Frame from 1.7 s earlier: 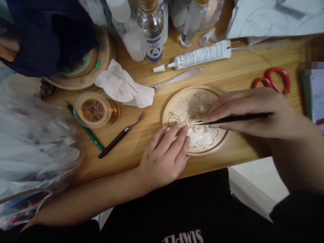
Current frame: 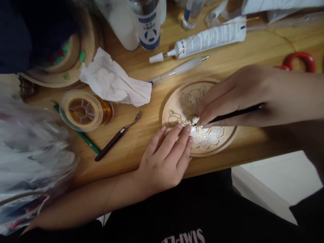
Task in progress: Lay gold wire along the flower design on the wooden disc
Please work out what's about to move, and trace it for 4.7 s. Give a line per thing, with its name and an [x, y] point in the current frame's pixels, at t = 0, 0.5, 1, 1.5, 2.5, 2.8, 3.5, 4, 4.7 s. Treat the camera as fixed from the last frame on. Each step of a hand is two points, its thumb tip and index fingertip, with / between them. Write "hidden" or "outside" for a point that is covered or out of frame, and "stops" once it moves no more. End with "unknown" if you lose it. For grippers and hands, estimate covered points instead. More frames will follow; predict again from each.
black tweezers: [232, 115] [274, 126] [235, 149] [230, 150] [219, 157] [219, 156] [218, 155] [217, 156] [220, 157]
right hand: [218, 138]/[203, 126] [235, 133]/[222, 126] [208, 142]/[208, 136] [206, 141]/[204, 138] [200, 143]/[202, 140] [200, 143]/[203, 141] [200, 143]/[204, 140] [199, 143]/[204, 140] [203, 143]/[205, 141]

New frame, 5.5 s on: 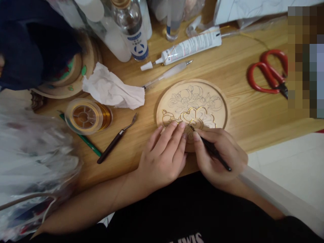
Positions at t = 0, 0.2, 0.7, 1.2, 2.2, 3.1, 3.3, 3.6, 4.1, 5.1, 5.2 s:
black tweezers: [211, 148] [209, 149] [218, 150] [212, 148] [210, 148] [261, 149] [263, 150] [276, 152] outside outside outside
left hand: [186, 152]/[187, 135] [185, 152]/[187, 135] [186, 153]/[186, 135] [187, 153]/[187, 135] [187, 154]/[186, 135] [188, 155]/[187, 139] [187, 154]/[187, 139] [190, 144]/[187, 137] [265, 189]/[267, 197] outside/[197, 232] outside/[190, 227]
right hand: [195, 137]/[194, 134] [194, 139]/[193, 135] [199, 139]/[200, 135] [196, 140]/[197, 135] [195, 140]/[195, 136] [235, 136]/[243, 135] [238, 138]/[246, 137] [247, 140]/[260, 138] [278, 197]/[302, 211] [308, 238]/outside [300, 229]/outside

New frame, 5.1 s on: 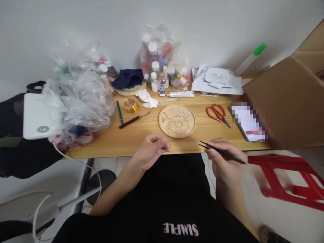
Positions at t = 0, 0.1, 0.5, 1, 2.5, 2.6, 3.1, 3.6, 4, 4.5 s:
black tweezers: [223, 153] [220, 151] [208, 142] [202, 139] [205, 127] [206, 127] [207, 125] [187, 117] stops
left hand: [168, 139]/[163, 146] [165, 139]/[160, 146] [136, 150]/[133, 154] [141, 137]/[143, 142] [131, 162]/[130, 160] [130, 163]/[127, 162] [128, 175]/[131, 173] [176, 141]/[172, 123] [179, 141]/[172, 125] [179, 141]/[173, 126]
right hand: [206, 148]/[211, 144] [204, 147]/[209, 143] [195, 140]/[197, 136] [191, 137]/[192, 134] [195, 127]/[197, 124] [196, 126]/[196, 124] [195, 126]/[195, 121] [180, 120]/[178, 117] stops

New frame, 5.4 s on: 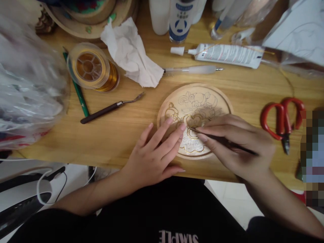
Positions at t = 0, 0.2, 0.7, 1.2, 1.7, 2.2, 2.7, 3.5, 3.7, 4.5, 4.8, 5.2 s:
black tweezers: [224, 141] [225, 141] [223, 142] [222, 143] [222, 146] [222, 145] [220, 144] [219, 144] stops

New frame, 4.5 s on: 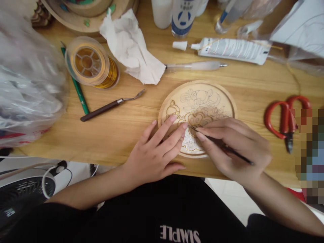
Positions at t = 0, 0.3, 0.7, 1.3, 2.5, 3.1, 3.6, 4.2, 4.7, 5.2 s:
black tweezers: [223, 145] [222, 145] [221, 145] [221, 147] [290, 134] [253, 150] [216, 148] [213, 148] stops
left hand: [187, 167]/[182, 139] [187, 166]/[184, 135] [188, 167]/[183, 134] [184, 162]/[184, 134] [179, 148]/[184, 109] [177, 149]/[182, 119] [176, 153]/[183, 131] [174, 150]/[181, 129] stops
right hand: [200, 139]/[197, 135] [199, 138]/[197, 135] [199, 138]/[198, 136] [202, 140]/[202, 138] [249, 120]/[255, 111] [230, 132]/[238, 126] [198, 136]/[197, 130] [197, 136]/[194, 131] [197, 137]/[194, 133] [196, 137]/[195, 134]

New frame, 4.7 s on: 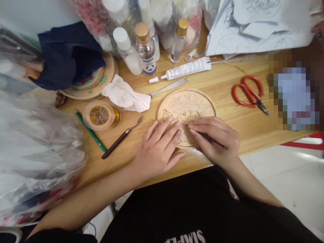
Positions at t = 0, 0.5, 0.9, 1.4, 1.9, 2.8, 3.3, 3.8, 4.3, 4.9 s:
black tweezers: [207, 136] [208, 137] [207, 137] [207, 137] [207, 137] [207, 137] [206, 140] [202, 143] [201, 143] [208, 137]

